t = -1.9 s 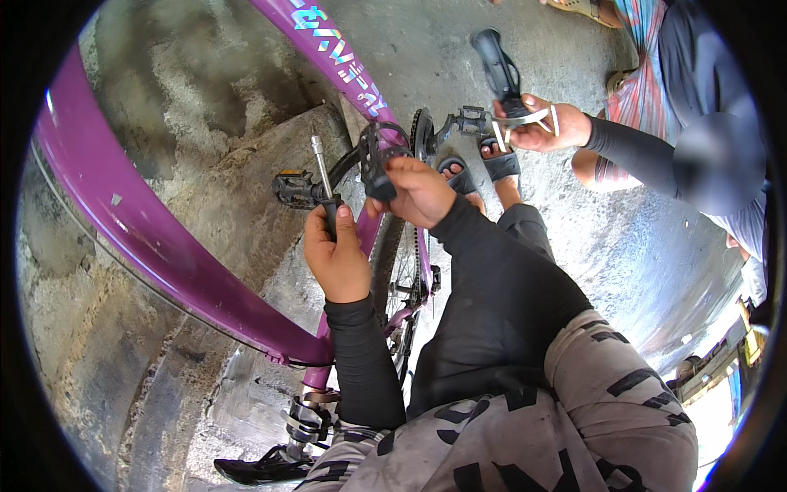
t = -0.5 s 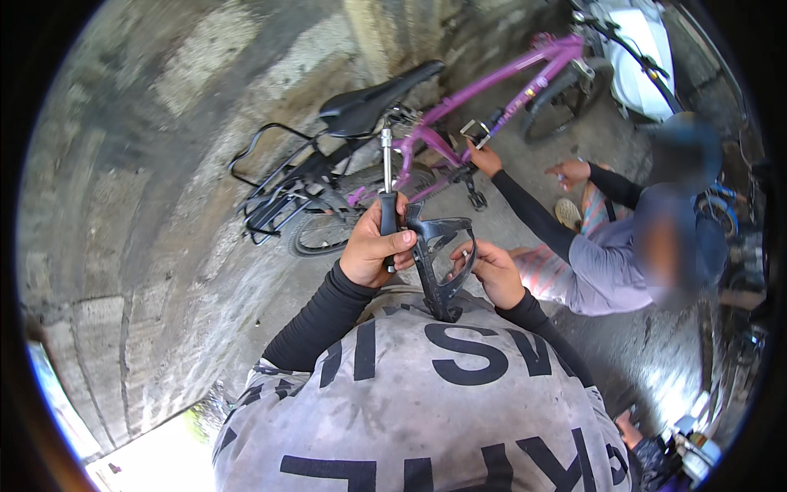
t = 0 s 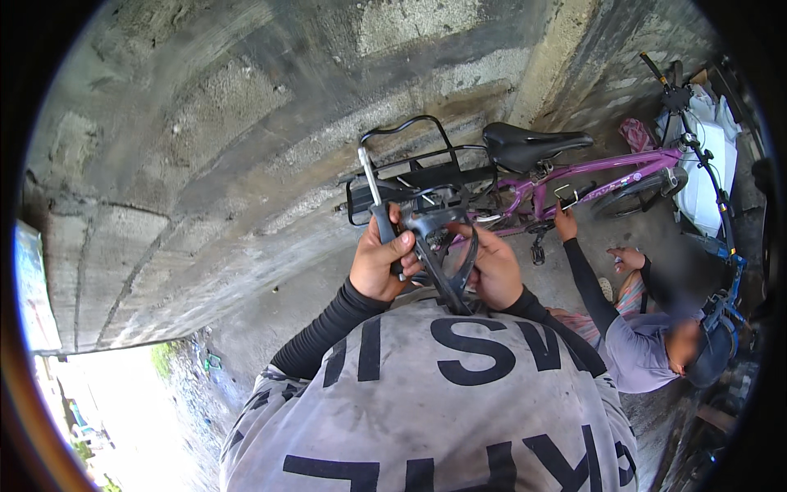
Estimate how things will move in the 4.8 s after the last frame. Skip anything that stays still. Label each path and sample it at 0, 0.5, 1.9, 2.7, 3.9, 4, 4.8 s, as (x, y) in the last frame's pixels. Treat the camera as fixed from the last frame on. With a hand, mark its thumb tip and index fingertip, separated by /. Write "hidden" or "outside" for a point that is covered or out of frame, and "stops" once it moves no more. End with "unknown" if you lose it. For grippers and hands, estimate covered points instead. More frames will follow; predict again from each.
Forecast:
black-handled screwdriver: (379, 207) (406, 195) (440, 149) (438, 167) (502, 253) (508, 255) (545, 255)
black plastic bottle cage: (445, 255) (451, 246) (428, 162) (435, 186) (421, 180) stops
left hand: (412, 237)/(399, 222) (426, 224)/(416, 212) (420, 167)/(425, 151) (430, 186)/(431, 178) (495, 270)/(494, 260) (503, 276)/(500, 265) (553, 270)/(549, 269)
right hand: (470, 243)/(450, 233) (444, 243)/(430, 240) (497, 293)/(489, 301) (487, 294)/(479, 301) (497, 302)/(491, 309) (500, 302)/(493, 308) (559, 272)/(555, 277)

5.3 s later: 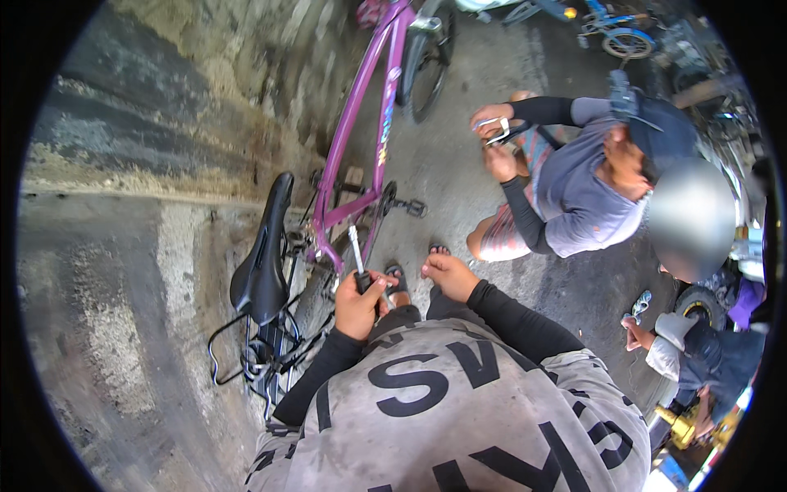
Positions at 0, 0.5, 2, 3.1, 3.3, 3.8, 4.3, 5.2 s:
black-handled screwdriver: (360, 271) (347, 273) (251, 359) (440, 186) (433, 207) (422, 207) (387, 201) (347, 339)
silver and black bottle cage: (500, 130) (500, 130) (500, 130) (480, 208) (465, 219) (462, 221) (432, 191) (418, 189)
left hand: (380, 280)/(379, 281) (370, 284)/(367, 280) (274, 368)/(270, 364) (459, 195)/(462, 196) (457, 220)/(455, 214) (437, 211)/(439, 211) (400, 201)/(398, 202) (345, 318)/(344, 320)
right hand: (422, 272)/(422, 276) (415, 275)/(405, 269) (570, 173)/(601, 146) (457, 146)/(459, 163) (436, 172)/(438, 179) (436, 162)/(433, 165) (413, 157)/(413, 159) (406, 177)/(408, 177)

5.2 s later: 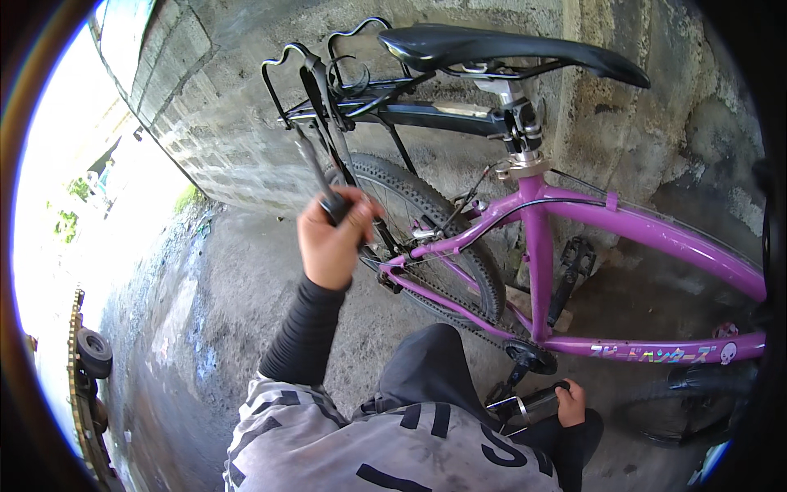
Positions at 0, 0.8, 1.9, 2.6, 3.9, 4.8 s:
black-handled screwdriver: (327, 192) (502, 366) (575, 309) (579, 320) (582, 315) (585, 322)
silver and black bottle cage: (523, 405) (566, 397) (607, 331) stops
left hand: (365, 203)/(363, 200) (499, 394)/(503, 382) (588, 334)/(586, 319) (589, 350)/(587, 330) (592, 343)/(589, 327) (590, 351)/(592, 329)
right hand: (558, 388)/(556, 391) (606, 399)/(604, 404) (657, 399)/(658, 387) (634, 339)/(639, 331) (633, 345)/(633, 340) (627, 351)/(630, 345)

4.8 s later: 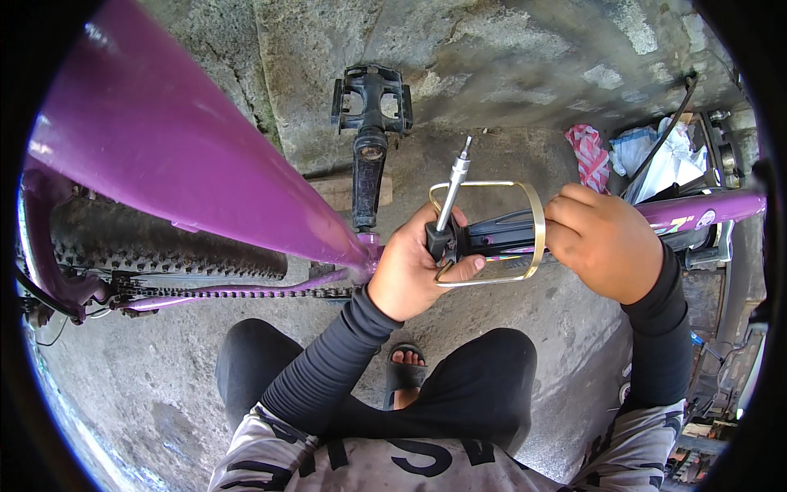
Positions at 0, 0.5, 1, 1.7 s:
right hand: (558, 253)/(561, 241) (546, 241)/(555, 228) (554, 247)/(545, 225) (557, 236)/(542, 224)

